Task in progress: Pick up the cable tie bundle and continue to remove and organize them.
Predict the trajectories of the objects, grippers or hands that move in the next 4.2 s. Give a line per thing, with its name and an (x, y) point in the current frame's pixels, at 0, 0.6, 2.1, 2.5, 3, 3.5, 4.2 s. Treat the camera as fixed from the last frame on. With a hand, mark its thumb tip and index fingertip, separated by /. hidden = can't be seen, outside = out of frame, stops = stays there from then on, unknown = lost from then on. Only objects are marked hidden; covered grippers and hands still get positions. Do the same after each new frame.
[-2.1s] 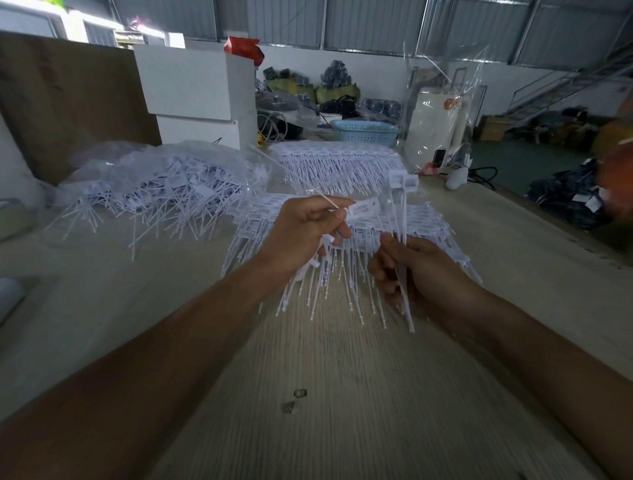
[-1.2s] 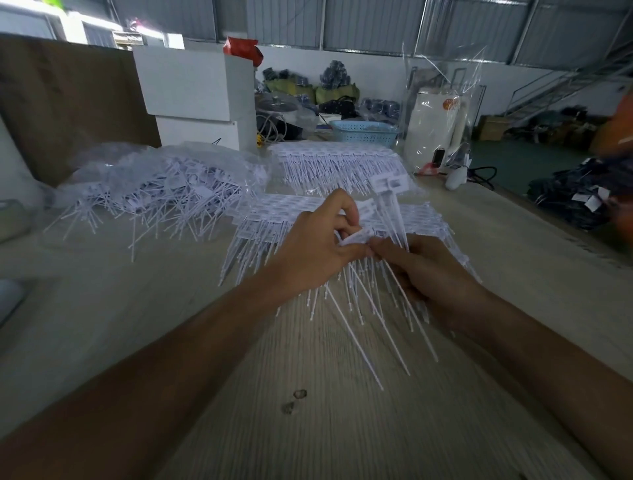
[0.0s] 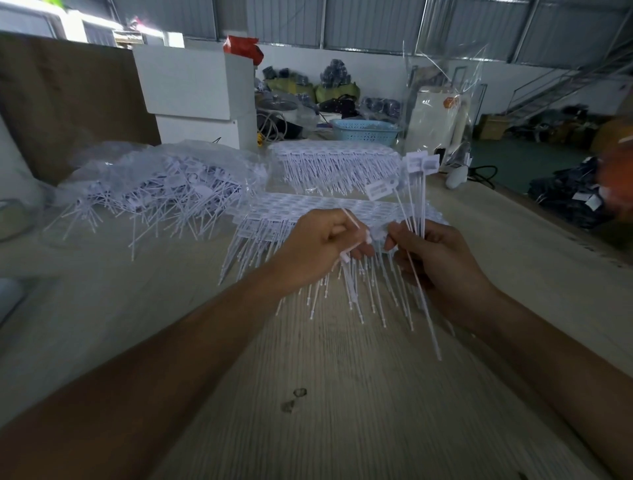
short strip of white cable ties: (358, 240) (342, 228) (360, 245) (359, 240) (372, 225) (373, 227) (346, 229)
bundle of loose white cable ties: (415, 216) (407, 221) (397, 228) (397, 229) (422, 215) (415, 217) (397, 229)
left hand: (359, 232)/(365, 241) (350, 216)/(352, 212) (378, 247)/(380, 234) (368, 247)/(377, 219) (359, 231)/(374, 205) (361, 233)/(369, 215) (341, 221)/(345, 224)
right hand: (392, 222)/(389, 247) (385, 225)/(380, 252) (377, 233)/(368, 253) (373, 239)/(372, 258) (401, 222)/(416, 242) (390, 219)/(385, 239) (378, 237)/(370, 257)

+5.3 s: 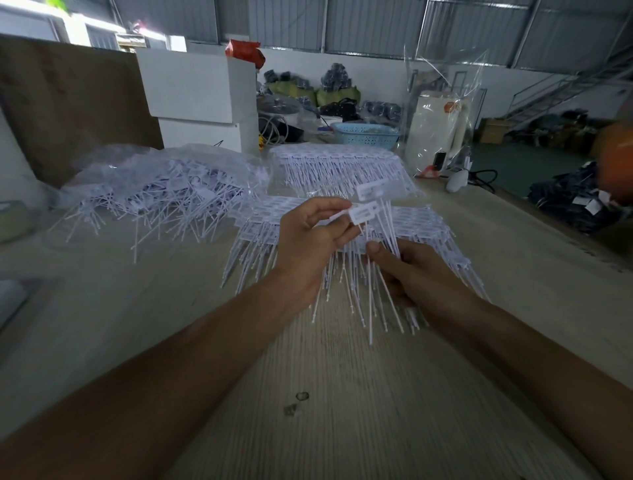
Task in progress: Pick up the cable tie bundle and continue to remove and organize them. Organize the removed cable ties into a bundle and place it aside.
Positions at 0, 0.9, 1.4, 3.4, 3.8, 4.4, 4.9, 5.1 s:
bundle of loose white cable ties: (390, 238) (360, 250) (346, 236) hidden hidden hidden hidden hidden
left hand: (350, 221)/(349, 209) (373, 218)/(375, 203) (341, 198)/(344, 189) (76, 153)/(99, 155) unknown
right hand: (369, 243)/(376, 273) (351, 265)/(363, 294) (355, 261)/(350, 285) unknown

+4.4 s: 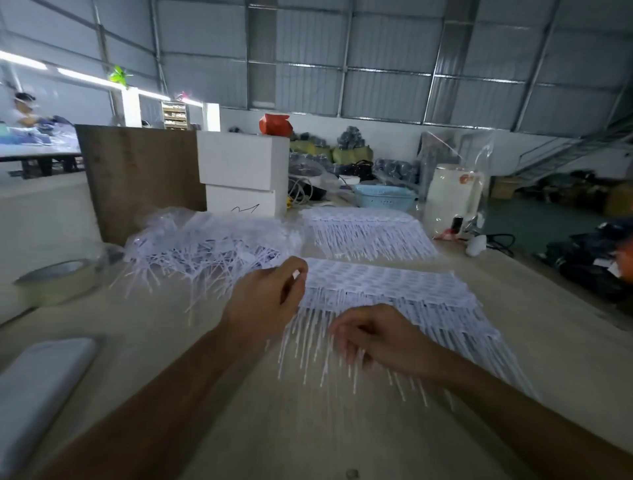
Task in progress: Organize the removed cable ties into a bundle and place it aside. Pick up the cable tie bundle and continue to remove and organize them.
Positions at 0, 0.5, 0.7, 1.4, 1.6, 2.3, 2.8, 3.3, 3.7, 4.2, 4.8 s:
long strip of white cable ties: hidden (377, 314) (379, 313) (399, 272) (395, 266) (327, 320) (297, 308) (317, 323) (317, 326) (317, 329) (324, 331)
left hand: (300, 272)/(303, 272) (320, 292)/(321, 272) (316, 293)/(320, 276) (332, 262)/(331, 248) (320, 263)/(332, 254) (408, 314)/(409, 297) (402, 325)/(401, 313) (396, 322)/(395, 315) (397, 319)/(395, 324) (406, 321)/(402, 322) (423, 327)/(423, 314)
right hand: (345, 326)/(334, 335) (443, 313)/(439, 311) (448, 313)/(437, 303) (476, 286)/(471, 278) (493, 271)/(483, 267) (436, 306)/(427, 305) (419, 325)/(416, 332) (422, 313)/(425, 322) (423, 315)/(422, 324) (428, 310)/(423, 301) (439, 294)/(438, 324)

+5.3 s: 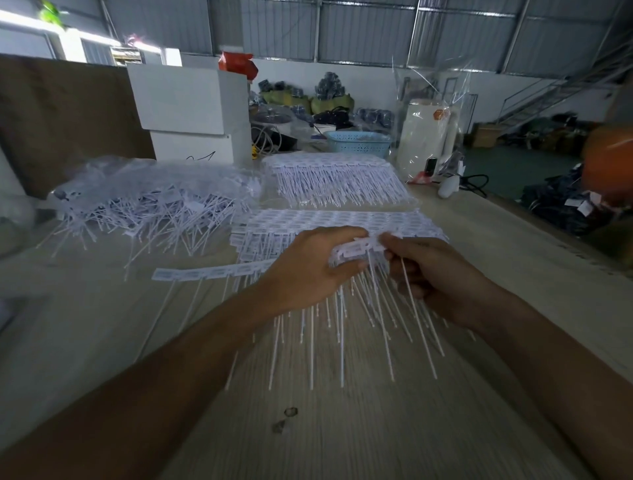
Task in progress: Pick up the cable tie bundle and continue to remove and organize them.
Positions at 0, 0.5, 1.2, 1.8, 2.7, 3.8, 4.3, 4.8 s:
bundle of loose white cable ties: (404, 259) (398, 257) (402, 262) (403, 256) (402, 256) (402, 254) (386, 263) (395, 263)
left hand: (366, 260)/(367, 232) (352, 250)/(346, 261) (364, 264)/(364, 257) (368, 260)/(369, 252) (353, 258)/(356, 240) (354, 258)/(365, 240) (345, 261)/(360, 254) (348, 254)/(362, 233)
right hand: (380, 235)/(390, 257) (374, 240)/(395, 263) (382, 229)/(388, 258) (381, 237)/(381, 266) (378, 235)/(380, 263) (374, 235)/(390, 263) (364, 258)/(378, 282) (376, 242)/(374, 262)

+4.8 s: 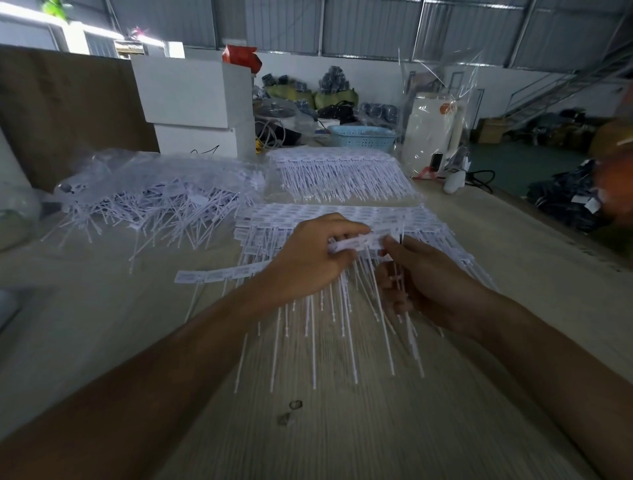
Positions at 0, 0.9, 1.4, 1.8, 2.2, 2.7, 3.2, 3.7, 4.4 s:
long strip of white cable ties: (277, 265) (294, 257) (300, 263) (296, 261) (283, 257) (301, 263) (301, 258) (301, 264) (313, 253)
bundle of loose white cable ties: (402, 257) (407, 247) (406, 246) (400, 251) (398, 247) (401, 248) (408, 245) (408, 243) (402, 248)
left hand: (353, 248)/(367, 227) (355, 248)/(359, 233) (347, 238)/(355, 250) (351, 244)/(363, 241) (336, 242)/(365, 223) (374, 264)/(369, 230) (349, 250)/(354, 239) (353, 249)/(358, 245) (350, 244)/(360, 212)
right hand: (382, 236)/(379, 256) (381, 238)/(377, 259) (381, 237)/(380, 261) (380, 239)/(387, 263) (375, 247)/(375, 268) (370, 245)/(389, 263) (378, 236)/(379, 257) (377, 241)/(380, 261) (381, 233)/(394, 265)

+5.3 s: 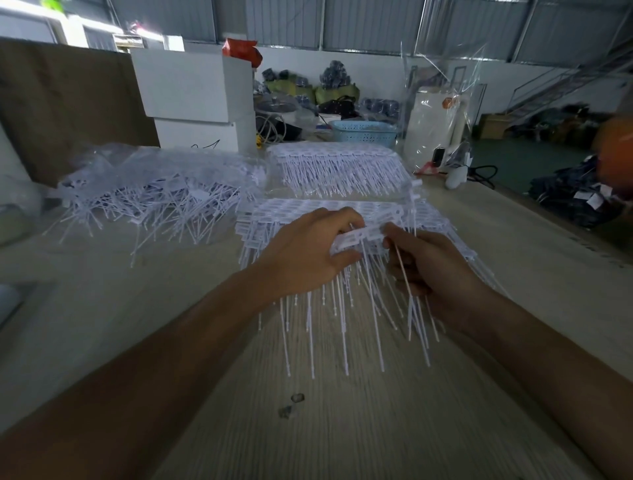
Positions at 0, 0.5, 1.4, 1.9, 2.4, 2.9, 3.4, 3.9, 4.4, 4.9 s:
long strip of white cable ties: (331, 245) (322, 253) (334, 239) (336, 240) (315, 246) (337, 244) (332, 232) (339, 237) (345, 241) (342, 247)
bundle of loose white cable ties: (410, 240) (408, 238) (404, 241) (389, 250) (387, 248) (395, 246) (396, 246) (393, 240) (404, 232) (406, 230)
left hand: (359, 253)/(359, 231) (353, 234)/(356, 248) (365, 251)/(358, 230) (362, 236)/(371, 212) (340, 234)/(352, 214) (368, 248)/(375, 221) (360, 234)/(369, 207) (368, 251)/(359, 205) (358, 252)/(353, 230) (352, 229)/(348, 232)
right hand: (385, 222)/(386, 248) (385, 227)/(382, 253) (381, 227)/(379, 250) (370, 238)/(370, 263) (368, 242)/(364, 257) (379, 231)/(374, 252) (384, 225)/(373, 246) (368, 233)/(375, 262) (387, 230)/(382, 244) (386, 225)/(380, 246)

